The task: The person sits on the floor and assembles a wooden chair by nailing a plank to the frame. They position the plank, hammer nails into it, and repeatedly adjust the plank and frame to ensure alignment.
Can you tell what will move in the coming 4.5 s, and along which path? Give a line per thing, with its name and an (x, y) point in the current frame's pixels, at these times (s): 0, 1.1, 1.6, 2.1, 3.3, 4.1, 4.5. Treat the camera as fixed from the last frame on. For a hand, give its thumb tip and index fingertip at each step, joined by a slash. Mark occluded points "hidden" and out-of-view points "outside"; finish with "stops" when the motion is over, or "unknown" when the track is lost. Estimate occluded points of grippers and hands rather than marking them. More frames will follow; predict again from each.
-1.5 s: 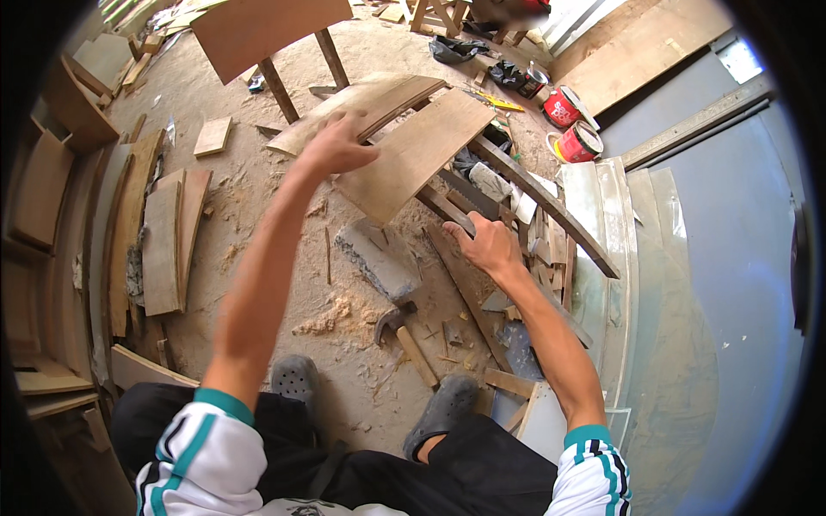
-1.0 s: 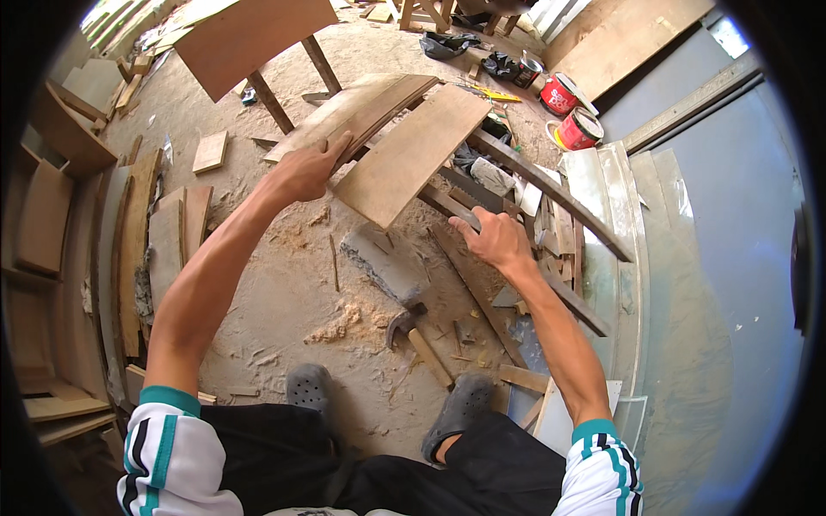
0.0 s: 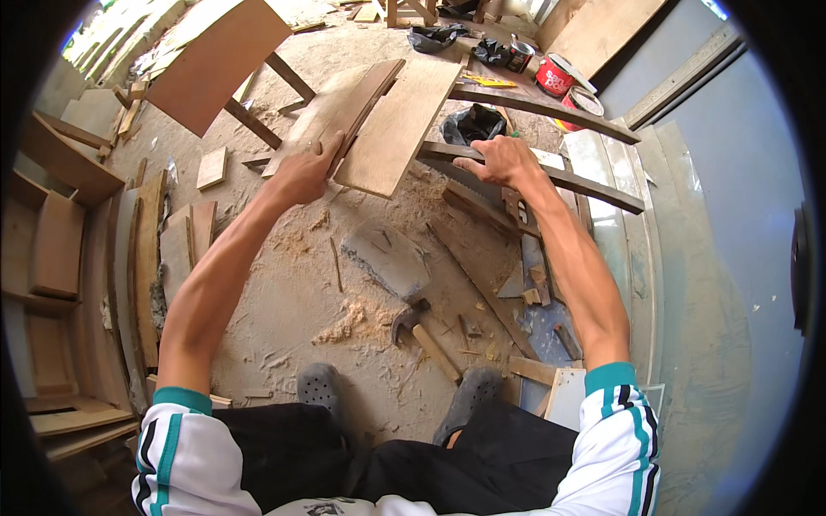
wooden chair frame with plank and two dark legs: (416, 137) (422, 143) (417, 135) (427, 149) (429, 177) (428, 193) (425, 199)
left hand: (312, 175)/(337, 132) (371, 112)/(356, 95) (369, 112)/(357, 99) (420, 159)/(406, 153) (350, 198)/(356, 212) (335, 218)/(341, 225) (334, 218)/(341, 224)
right hand: (454, 165)/(481, 157) (453, 193)/(476, 179) (451, 177)/(474, 163) (441, 207)/(463, 195) (466, 246)/(480, 237) (481, 250)/(504, 212) (511, 290)/(530, 224)

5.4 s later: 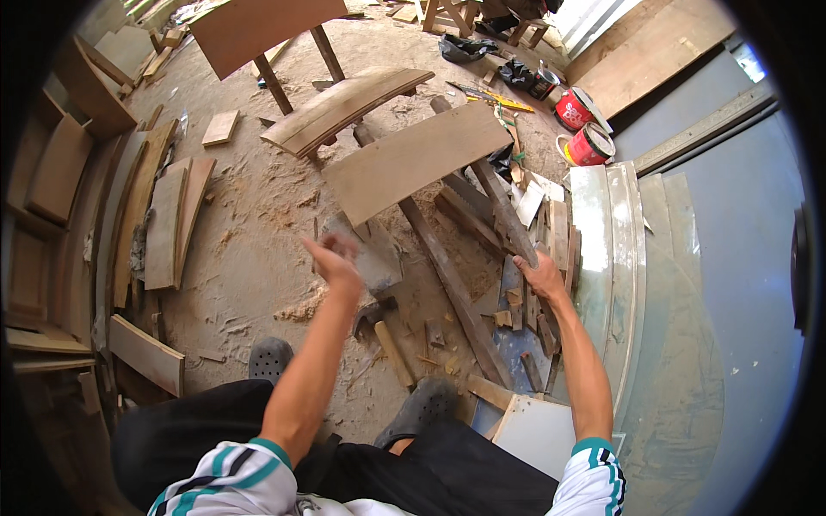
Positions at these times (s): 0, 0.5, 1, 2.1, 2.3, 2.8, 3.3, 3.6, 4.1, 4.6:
wooden chair frame with plank and two dark legs: (429, 174) (422, 174) (415, 160) (412, 158) (409, 156) (405, 152) (404, 145) stops
left hand: (314, 232)/(343, 226) (478, 273)/(445, 257) (476, 265)/(440, 246) (477, 263)/(442, 243) (475, 257)/(440, 239) (486, 240)/(461, 238) (491, 231)/(462, 230) (487, 231)/(454, 232) (477, 241)/(453, 236) (487, 236)/(447, 233)
right hand: (514, 257)/(523, 257) (515, 241)/(528, 237) (515, 229)/(529, 221) (518, 223)/(529, 211) (517, 218)/(526, 205) (520, 210)/(531, 203) (525, 202)/(536, 204) (525, 201)/(536, 200) (523, 207)/(535, 196) (532, 201)/(541, 186)

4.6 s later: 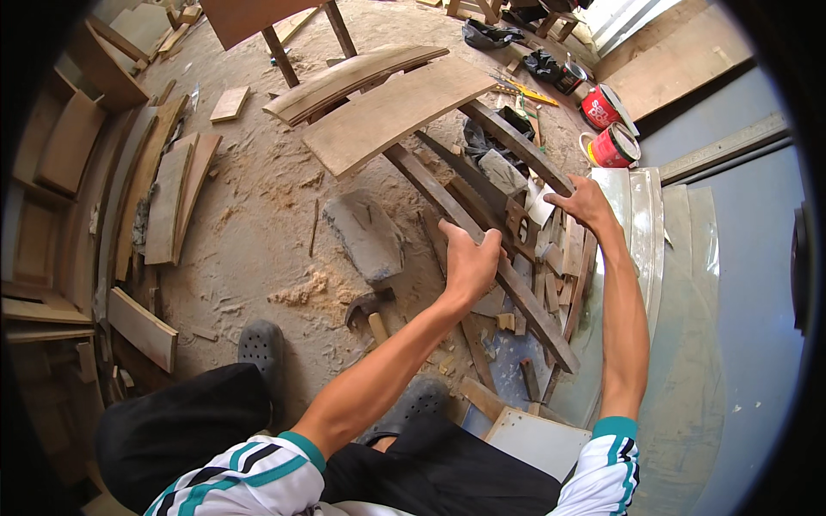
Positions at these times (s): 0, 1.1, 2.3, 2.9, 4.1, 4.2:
wooden chair frame with plank and two dark legs: (413, 126) (413, 127) (412, 118) (416, 123) outside outside
left hand: (494, 234)/(453, 225) (489, 232)/(464, 226) (495, 222)/(451, 217) (506, 220)/(457, 220) (359, 128)/(342, 108) (299, 126)/(284, 108)
right hand: (549, 199)/(560, 184) (550, 204)/(555, 190) (558, 189)/(566, 173) (559, 189)/(565, 172) (467, 150)/(473, 160) (412, 148)/(418, 155)

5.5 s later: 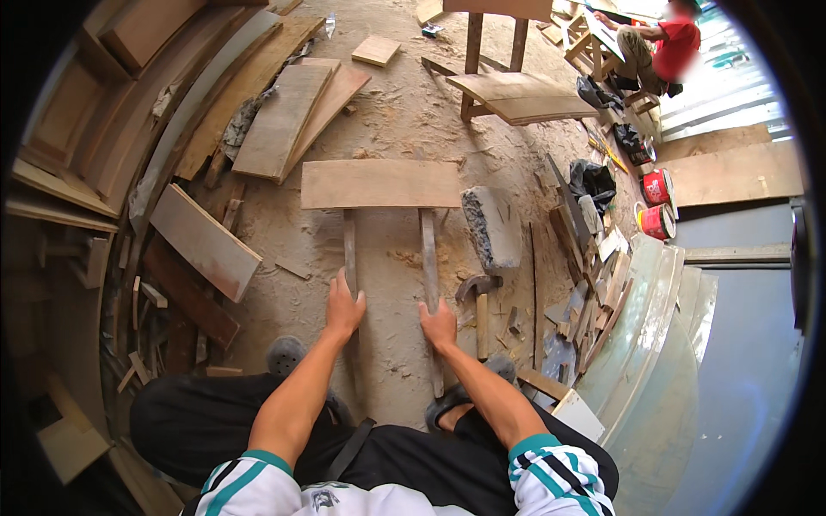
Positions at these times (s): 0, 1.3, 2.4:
wooden chair frame with plank and two dark legs: (385, 196) (393, 199) (384, 216)
left hand: (363, 294)/(343, 267) (367, 314)/(359, 266) (356, 286)/(344, 251)
right hand: (422, 305)/(436, 304) (433, 315)/(452, 299) (423, 319)/(439, 315)

